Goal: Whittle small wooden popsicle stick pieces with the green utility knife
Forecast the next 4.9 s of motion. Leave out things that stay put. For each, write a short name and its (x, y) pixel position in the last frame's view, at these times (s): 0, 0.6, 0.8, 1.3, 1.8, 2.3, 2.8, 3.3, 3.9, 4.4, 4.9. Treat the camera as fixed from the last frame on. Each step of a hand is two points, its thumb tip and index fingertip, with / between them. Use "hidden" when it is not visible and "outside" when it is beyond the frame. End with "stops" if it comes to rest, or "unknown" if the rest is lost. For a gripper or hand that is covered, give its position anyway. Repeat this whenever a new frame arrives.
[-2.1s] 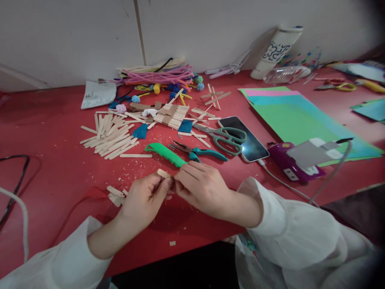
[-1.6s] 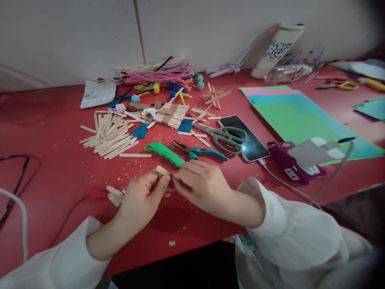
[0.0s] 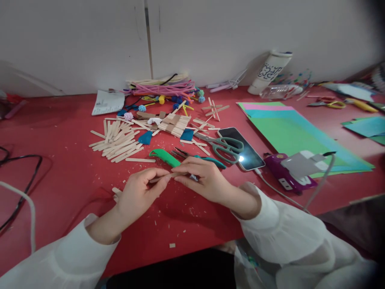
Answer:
wooden popsicle stick: (167, 176) (169, 177) (169, 177) (167, 166) (168, 168) (169, 171) (173, 186) (172, 190) (170, 190) (171, 191) (174, 189)
green utility knife: (167, 158) (167, 158) (167, 158) (167, 158) (177, 160) (204, 131) (212, 158) (207, 152) (205, 165) (201, 164) (211, 154)
left hand: (169, 178)/(169, 179) (167, 177)/(166, 184) (166, 173)/(158, 192) (158, 169)/(158, 176) (159, 168)/(159, 178) (161, 174)/(161, 180) (164, 186)/(163, 188) (164, 194)/(162, 192) (166, 193)/(163, 194) (166, 191)/(166, 194) (165, 192)/(166, 194)
right hand: (177, 178)/(171, 173) (178, 176)/(172, 173) (179, 172)/(174, 173) (183, 174)/(181, 164) (186, 172)/(187, 170) (194, 161)/(197, 150) (184, 177)/(184, 172) (183, 174)/(187, 175) (178, 182)/(179, 182) (176, 181)/(180, 184) (183, 168)/(185, 171)

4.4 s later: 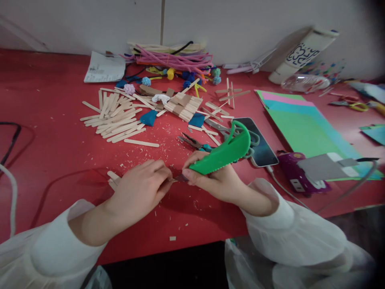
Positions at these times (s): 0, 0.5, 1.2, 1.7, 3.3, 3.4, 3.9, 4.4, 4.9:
wooden popsicle stick: (173, 181) (178, 179) (178, 178) (176, 177) (155, 140) (155, 135) (162, 124) (161, 127) (165, 133)
green utility knife: (221, 156) (238, 144) (239, 151) (248, 155) (187, 181) stops
large gray-green scissors: (229, 132) (229, 132) (229, 132) (229, 132) (229, 132) (246, 139) (306, 165) hidden hidden
left hand: (169, 181)/(168, 183) (167, 181)/(167, 183) (168, 177)/(169, 179) (168, 177)/(171, 178) (148, 123)/(143, 133) (150, 117)/(145, 125) (152, 120)/(145, 123) (152, 128)/(145, 130) (157, 134)/(154, 135)
right hand: (185, 172)/(188, 176) (194, 157)/(196, 161) (194, 170)/(194, 165) (206, 172)/(194, 161) (215, 136)/(212, 134) (227, 135)/(228, 129) (253, 146)/(240, 136) outside/(190, 218) (246, 273)/(189, 211)

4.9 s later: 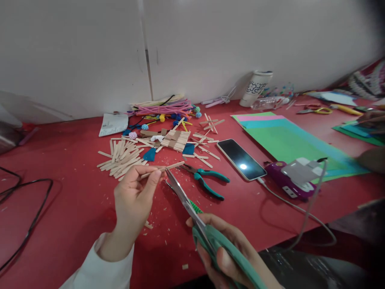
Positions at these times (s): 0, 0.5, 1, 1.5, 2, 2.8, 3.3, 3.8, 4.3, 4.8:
wooden popsicle stick: (164, 169) (172, 175) (176, 174) (177, 173) (183, 173) (188, 155) (185, 170) (183, 174) (174, 170) (175, 171)
large gray-green scissors: (206, 231) (218, 240) (212, 243) (217, 244) (228, 252) (247, 229) hidden (245, 248) (225, 209) (261, 239)
left hand: (158, 171)/(156, 172) (165, 178)/(168, 181) (169, 179)/(170, 179) (165, 183)/(172, 173) (168, 185)/(179, 173) (173, 167)/(182, 160) (162, 180)/(180, 169) (172, 182)/(177, 180) (166, 177)/(170, 184) (165, 177)/(169, 175)
right hand: (218, 253)/(190, 228) (200, 248)/(196, 230) (204, 256)/(197, 246) (199, 246)/(201, 236) (213, 249)/(204, 243) (217, 224)/(206, 214) (231, 254)/(223, 251) (214, 235)/(214, 240) (233, 222)/(217, 207) (215, 237)/(228, 240)

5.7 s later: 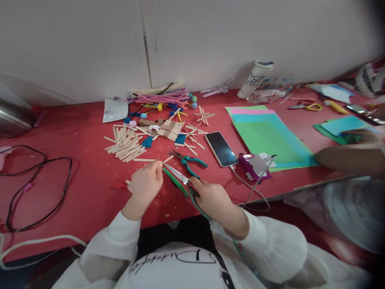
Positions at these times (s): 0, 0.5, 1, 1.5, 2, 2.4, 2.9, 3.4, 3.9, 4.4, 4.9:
wooden popsicle stick: (165, 161) (165, 159) (167, 148) (162, 147) (163, 150) (163, 152) (164, 155) (166, 152) (165, 151) (165, 155) (163, 159)
large gray-green scissors: (191, 186) (192, 190) (188, 181) (180, 172) (182, 177) (182, 178) (182, 182) (183, 183) (182, 180) (184, 184) (187, 185)
left hand: (158, 165)/(161, 166) (157, 163)/(160, 163) (160, 149)/(162, 156) (156, 147)/(159, 154) (157, 151)/(160, 155) (158, 152)/(161, 157) (160, 155)/(161, 160) (161, 152)/(163, 156) (159, 151)/(162, 155) (159, 154)/(160, 161) (159, 154)/(161, 163)
right hand: (198, 191)/(191, 185) (186, 190)/(188, 195) (182, 184)/(184, 179) (183, 180)/(181, 166) (180, 178)/(173, 179) (183, 179)/(174, 180) (187, 188)/(184, 174) (178, 183)/(174, 183) (185, 179)/(172, 180) (187, 193)/(180, 181) (185, 190)/(178, 185)

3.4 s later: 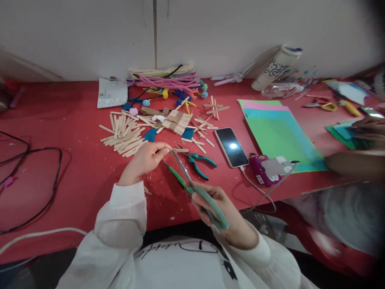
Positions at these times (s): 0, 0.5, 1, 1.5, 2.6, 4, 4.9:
wooden popsicle stick: (174, 150) (174, 148) (173, 154) (172, 158) (171, 142) (175, 149) (175, 143)
left hand: (169, 150)/(171, 154) (167, 149)/(169, 152) (168, 152)/(167, 160) (168, 153)/(169, 163) (165, 142)/(169, 147) (169, 149)/(171, 154) (168, 143)/(168, 151)
right hand: (192, 191)/(183, 187) (202, 187)/(184, 186) (199, 199)/(190, 184) (201, 200)/(189, 190) (207, 194)/(190, 195) (184, 192)/(185, 188) (187, 195)/(186, 185)

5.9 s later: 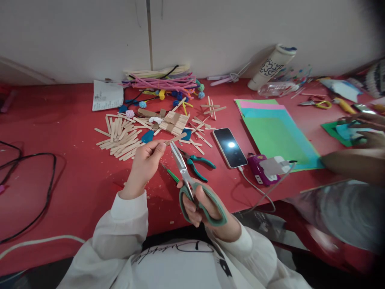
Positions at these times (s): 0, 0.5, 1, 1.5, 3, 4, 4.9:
wooden popsicle stick: (171, 140) (172, 141) (169, 141) (172, 142) (176, 151) (175, 145) (176, 150)
large gray-green scissors: (191, 186) (193, 187) (195, 193) (199, 182) (198, 180) (196, 195) (196, 197)
left hand: (164, 143)/(169, 145) (165, 143)/(169, 144) (163, 142)/(167, 148) (164, 144)/(166, 149) (167, 148)/(169, 154) (164, 143)/(169, 146) (164, 148)/(171, 149)
right hand: (198, 185)/(179, 189) (202, 181)/(180, 188) (196, 200)/(183, 193) (201, 192)/(200, 177) (208, 191)/(199, 178) (209, 186)/(180, 196) (190, 205)/(185, 193)

